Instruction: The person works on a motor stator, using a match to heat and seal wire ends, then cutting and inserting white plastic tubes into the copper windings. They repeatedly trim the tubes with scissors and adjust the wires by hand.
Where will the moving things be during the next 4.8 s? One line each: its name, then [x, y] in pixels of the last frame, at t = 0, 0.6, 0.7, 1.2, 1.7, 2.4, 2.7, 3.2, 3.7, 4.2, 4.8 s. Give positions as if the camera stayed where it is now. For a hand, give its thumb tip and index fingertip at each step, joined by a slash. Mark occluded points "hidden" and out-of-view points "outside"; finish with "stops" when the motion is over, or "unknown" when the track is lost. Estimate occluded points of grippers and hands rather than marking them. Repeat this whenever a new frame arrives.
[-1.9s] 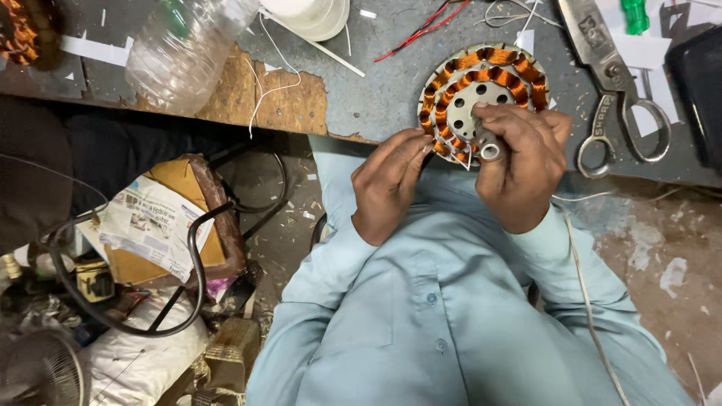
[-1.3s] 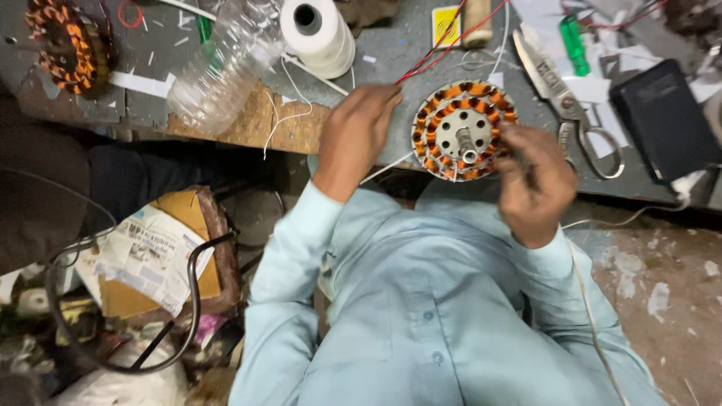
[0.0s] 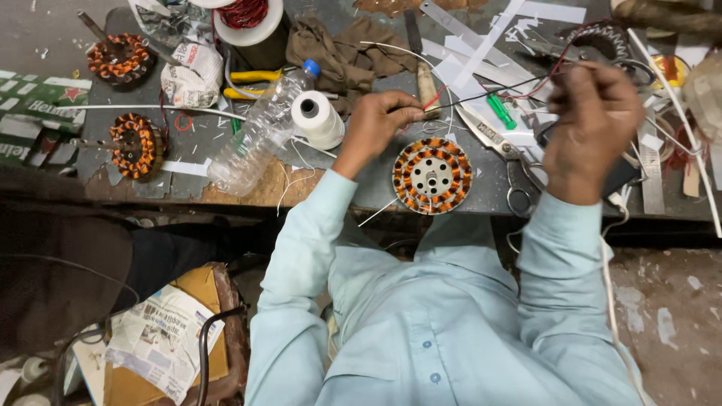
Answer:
large steel scissors: [507, 150] [507, 147] [518, 172] [495, 191] [501, 172] [501, 146] [484, 162] stops
thin black wire: [496, 91] [500, 126] [499, 128] [495, 136] [471, 194] [443, 264] [432, 291] [428, 217] [415, 219] [411, 221] [399, 228]
left hand: [418, 109]/[418, 103] [480, 137]/[486, 124] [474, 136]/[481, 122] [479, 143]/[482, 136] [456, 146]/[462, 139] [411, 249]/[410, 240] [412, 275]/[407, 263] [356, 179]/[354, 173] [407, 250]/[408, 224] [403, 227]/[396, 216] [398, 239]/[396, 228]
right hand: [578, 65]/[580, 70] [524, 195]/[525, 176] [531, 213]/[534, 190] [479, 233]/[492, 207] [488, 201]/[516, 205] [506, 201]/[512, 185] [451, 293]/[448, 290] [434, 222]/[432, 214] [431, 231]/[428, 221] [425, 227]/[423, 218] [408, 229]/[405, 220]

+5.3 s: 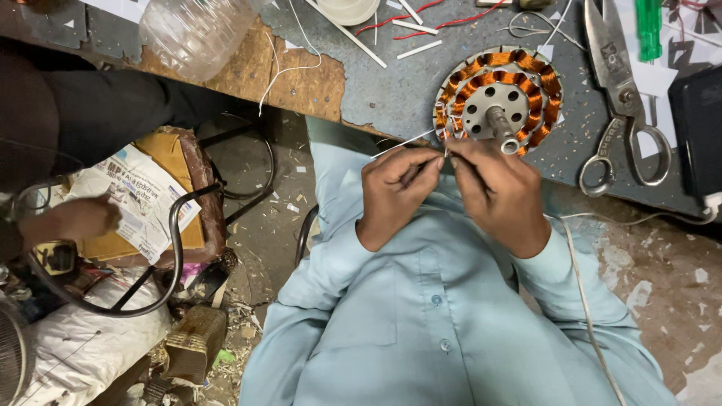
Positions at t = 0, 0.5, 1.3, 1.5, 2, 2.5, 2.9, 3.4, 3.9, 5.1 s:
thin black wire: [447, 156] [443, 155] [446, 150] [445, 151] [442, 145] [446, 147] [443, 147] [448, 143] [442, 146] [453, 141]
left hand: [438, 161]/[436, 152] [435, 163]/[441, 156] [434, 163]/[435, 158] [434, 164]/[437, 157] [428, 145]/[432, 136] [436, 155]/[438, 147] [436, 150]/[438, 141] [431, 150]/[434, 142] [429, 152]/[432, 145] [433, 169]/[444, 150]
right hand: [457, 162]/[452, 147] [450, 162]/[450, 149] [453, 158]/[452, 147] [454, 156]/[453, 145] [452, 152]/[450, 140] [458, 149]/[457, 138] [456, 148]/[453, 134] [454, 152]/[451, 139] [454, 152]/[453, 143] [464, 158]/[466, 140]

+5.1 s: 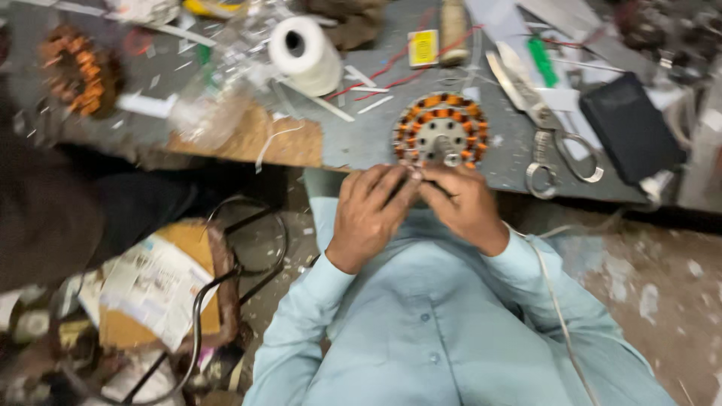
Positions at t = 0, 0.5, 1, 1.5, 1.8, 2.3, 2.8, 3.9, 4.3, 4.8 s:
large steel scissors: [543, 117] [540, 175] [442, 236] [497, 227] [525, 157] [509, 120] [509, 120] [509, 120] [509, 120] [550, 151]
thin black wire: [415, 175] [418, 178] [401, 177] [405, 182] [407, 184] [410, 190] [404, 197] [416, 219] stops
thin red wire: [413, 77] [413, 77] [413, 77] [413, 77] [413, 77] [413, 77] [413, 77] [425, 62] [431, 69] [442, 83]
left hand: [401, 197]/[404, 179] [401, 193]/[399, 184] [399, 195]/[396, 185] [362, 184]/[344, 163] [402, 186]/[406, 174] [408, 177]/[407, 168] [415, 182]/[408, 176] [397, 89]/[396, 79] [494, 3]/outside [431, 90]/[444, 63]
right hand: [425, 186]/[424, 172] [535, 224]/[549, 201] [459, 284]/[459, 266] [466, 265]/[476, 242] [525, 186]/[536, 167] [420, 181]/[425, 171] [421, 188]/[426, 177] [514, 176]/[515, 159] [523, 176]/[540, 141] [535, 199]/[554, 173]

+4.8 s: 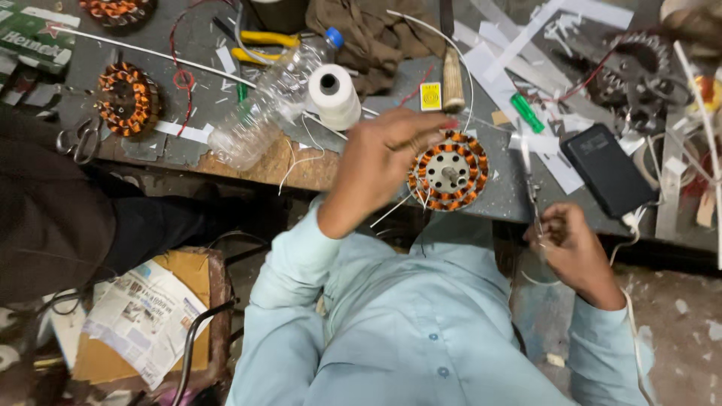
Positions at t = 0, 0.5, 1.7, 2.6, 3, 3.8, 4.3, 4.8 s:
large steel scissors: [531, 192] [484, 189] [554, 158] [526, 154] stops
thin red wire: [449, 125] [478, 146] [414, 221] [513, 264] [503, 247] [423, 216] [415, 216] [413, 223]
left hand: [437, 136]/[446, 118] [464, 149]/[470, 137] [451, 158]/[459, 145] [446, 187]/[455, 169] [456, 217]/[462, 196] [414, 225]/[414, 220] [409, 224]/[410, 220] [404, 228]/[404, 220]
right hand: [523, 238]/[537, 215] [483, 246]/[486, 217] [531, 203]/[549, 195] [520, 234]/[515, 227] [513, 242]/[514, 238] [430, 219]/[427, 213] [422, 221]/[420, 213] [420, 229]/[420, 221]

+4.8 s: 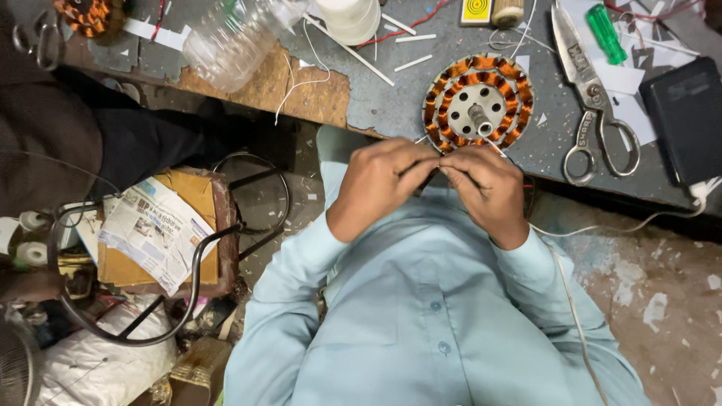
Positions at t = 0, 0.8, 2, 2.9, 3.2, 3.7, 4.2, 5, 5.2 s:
thin red wire: [439, 167] [448, 145] [443, 150] [448, 162] [447, 159] [438, 155] [437, 160] stops
left hand: [426, 168]/[427, 158] [447, 165]/[449, 156] [427, 140]/[425, 129] [439, 170]/[443, 161] [439, 173]/[439, 166] [420, 149]/[420, 141] [427, 168]/[429, 161] stops
right hand: [446, 168]/[447, 159] [460, 148]/[458, 138] [455, 156]/[452, 147] [457, 160]/[457, 151] [455, 161]/[455, 151] [452, 165]/[448, 155] [447, 165]/[445, 157] [445, 170]/[447, 162] [444, 171]/[446, 163]

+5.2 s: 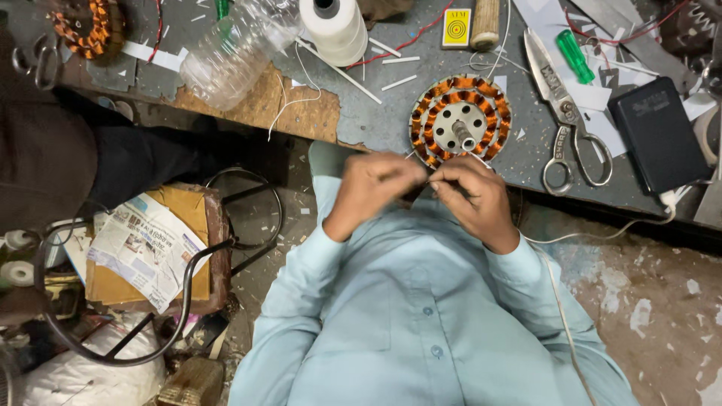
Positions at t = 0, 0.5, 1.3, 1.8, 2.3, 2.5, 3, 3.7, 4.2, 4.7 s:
large steel scissors: [565, 109] [565, 109] [565, 109] [570, 118] [464, 249] [444, 248] [432, 233] [554, 123] stops
thin red wire: [430, 180] [429, 184] [434, 176] [448, 186] [427, 188] [428, 185] [426, 192] [438, 185] [439, 197] [435, 200]
left hand: [417, 185]/[421, 180] [416, 190]/[420, 185] [408, 179]/[409, 172] [422, 189]/[426, 178] [408, 196]/[406, 186] [406, 197]/[403, 188] [403, 195]/[400, 185] [419, 194]/[417, 186] [431, 195]/[431, 187] [430, 194]/[429, 188]
right hand: [436, 186]/[437, 178] [435, 186]/[437, 179] [438, 182]/[438, 173] [559, 181]/[566, 160] [470, 292]/[479, 278] [455, 293]/[455, 280] [436, 280]/[446, 271] [483, 208]/[488, 188] [445, 190]/[433, 192] [439, 205]/[441, 196]

